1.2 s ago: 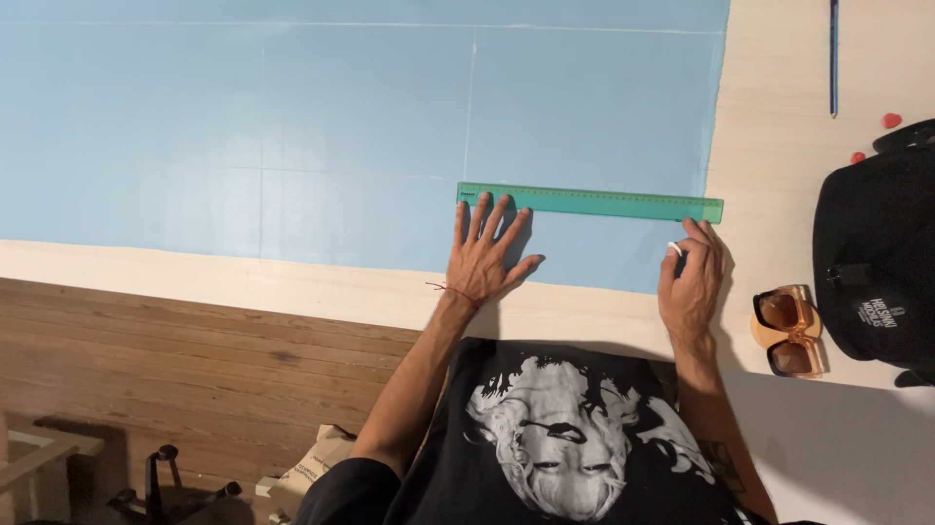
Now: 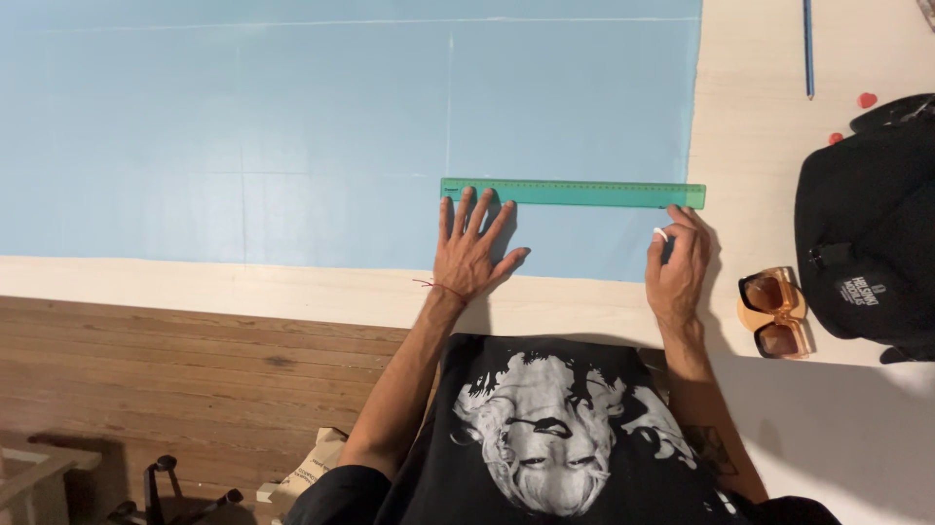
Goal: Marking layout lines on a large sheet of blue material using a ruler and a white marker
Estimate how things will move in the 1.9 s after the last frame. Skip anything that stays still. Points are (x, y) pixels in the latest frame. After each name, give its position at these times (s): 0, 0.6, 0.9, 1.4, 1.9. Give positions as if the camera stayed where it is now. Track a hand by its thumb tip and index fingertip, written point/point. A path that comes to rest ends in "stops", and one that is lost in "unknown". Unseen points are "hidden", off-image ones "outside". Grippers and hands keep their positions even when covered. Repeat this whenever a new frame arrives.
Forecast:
small white marking chalk: (660, 233) (449, 168) (443, 175) (584, 171) (767, 166)
right hand: (659, 231)/(663, 234) (449, 168)/(447, 165) (447, 174)/(451, 174) (563, 183)/(556, 187) (767, 169)/(776, 155)

